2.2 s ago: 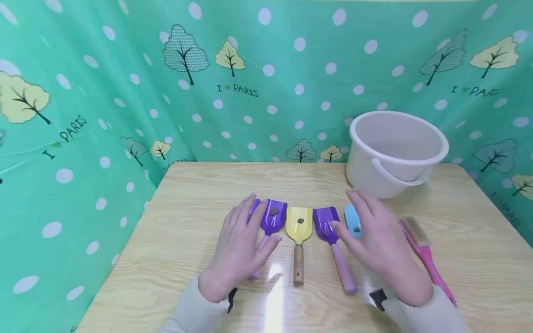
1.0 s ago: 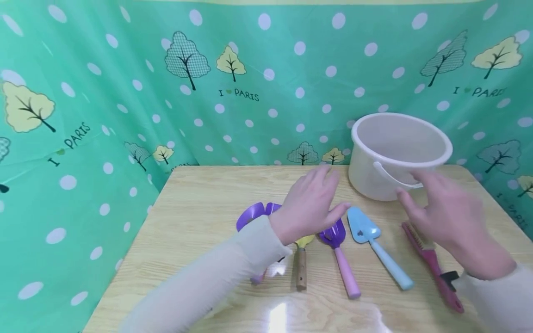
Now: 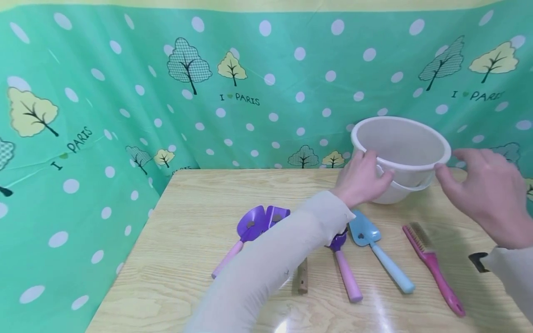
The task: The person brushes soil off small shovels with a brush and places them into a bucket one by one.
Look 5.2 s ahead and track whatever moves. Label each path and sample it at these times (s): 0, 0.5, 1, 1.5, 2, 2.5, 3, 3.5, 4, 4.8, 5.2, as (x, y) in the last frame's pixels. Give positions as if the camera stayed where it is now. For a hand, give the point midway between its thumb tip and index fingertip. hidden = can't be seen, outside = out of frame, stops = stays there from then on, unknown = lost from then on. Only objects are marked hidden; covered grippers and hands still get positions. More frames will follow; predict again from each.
white plastic bucket: (398, 158) (398, 158) (398, 159) (399, 158) (397, 159) (394, 160) (387, 161) (378, 162) (371, 162) (361, 163) (355, 164)
left hand: (384, 165) (374, 157) (377, 167) (379, 171) (382, 172) (381, 174) (374, 176) (365, 176) (355, 177) (342, 176) (335, 177)
right hand: (451, 161) (462, 156) (450, 161) (446, 159) (437, 158) (433, 159) (427, 159) (417, 162) (409, 162) (399, 164) (392, 163)

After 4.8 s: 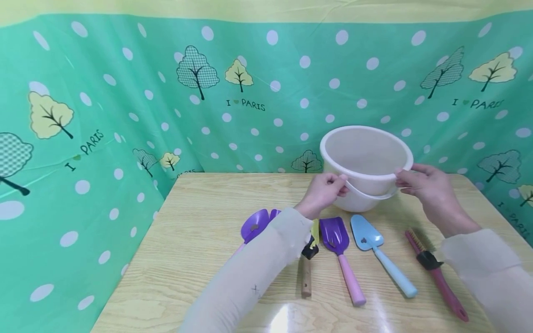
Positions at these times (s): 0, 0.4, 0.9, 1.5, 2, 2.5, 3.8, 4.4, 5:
white plastic bucket: (365, 167) (359, 168) (351, 168) (342, 169) (334, 170) (325, 170) (311, 170) stops
left hand: (346, 180) (339, 181) (331, 183) (322, 185) (313, 186) (304, 187) (289, 188) (287, 190) (280, 191)
right hand: (402, 168) (394, 168) (388, 168) (378, 168) (370, 168) (359, 168) (346, 167) (344, 168) (355, 174)

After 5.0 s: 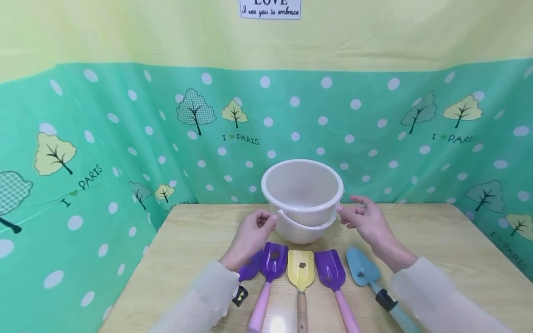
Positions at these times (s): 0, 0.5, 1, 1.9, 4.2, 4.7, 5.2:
pink hand brush: (420, 309) (420, 309) (420, 309) (420, 309) (422, 290) (421, 283) (420, 275)
left hand: (273, 220) (261, 228) (253, 249) (238, 271) (228, 297) (225, 297) (223, 296)
right hand: (345, 202) (357, 215) (373, 231) (397, 255) (435, 320) unknown

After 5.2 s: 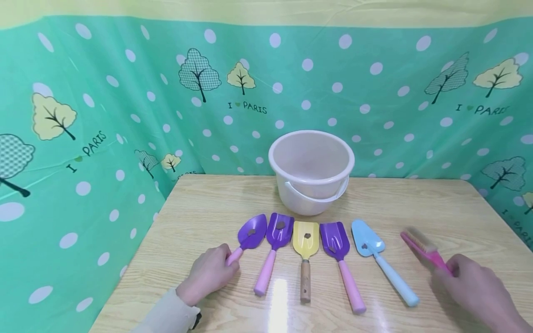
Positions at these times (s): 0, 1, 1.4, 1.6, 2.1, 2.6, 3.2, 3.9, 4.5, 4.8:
purple pointed shovel with pink handle: (242, 248) (237, 244) (235, 240) (235, 239) (235, 237) (233, 233) (234, 232) (232, 229) (230, 231) (228, 231)
pink hand brush: (436, 259) (401, 246) (377, 246) (366, 246) (335, 240) (308, 234) (295, 234) (274, 230) (265, 229) (258, 228)
left hand: (229, 266) (225, 258) (222, 253) (223, 253) (223, 250) (221, 247) (221, 244) (219, 242) (216, 244) (214, 244)
right hand: (441, 276) (408, 260) (385, 261) (377, 261) (350, 254) (321, 247) (303, 245) (280, 240) (269, 238) (263, 237)

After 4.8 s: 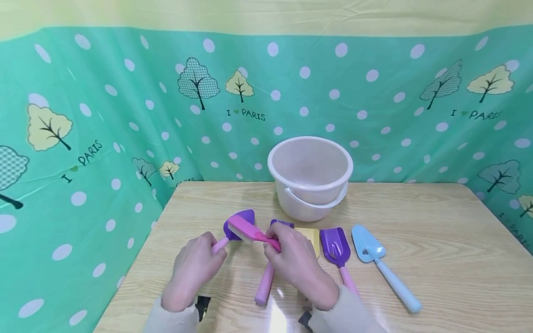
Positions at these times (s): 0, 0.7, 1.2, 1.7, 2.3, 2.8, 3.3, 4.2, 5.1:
pink hand brush: (258, 235) (254, 240) (254, 238) (259, 236) (252, 238) (248, 243) (254, 238) (268, 229) (270, 223)
right hand: (264, 244) (256, 248) (256, 248) (261, 245) (256, 248) (251, 253) (257, 249) (268, 237) (274, 231)

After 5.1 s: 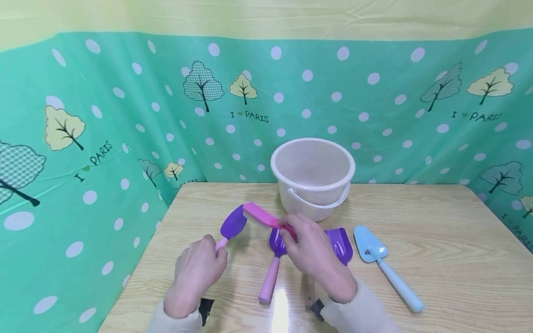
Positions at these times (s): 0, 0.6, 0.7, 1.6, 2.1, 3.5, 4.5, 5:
purple pointed shovel with pink handle: (225, 239) (226, 239) (227, 238) (230, 237) (232, 238) (234, 238) stops
pink hand brush: (273, 222) (271, 224) (271, 224) (269, 227) (261, 230) (268, 228) (262, 229) (272, 230)
left hand: (212, 255) (212, 255) (213, 254) (217, 251) (221, 249) (224, 247) stops
right hand: (277, 230) (275, 233) (275, 233) (273, 235) (265, 239) (269, 237) (264, 240) (270, 241)

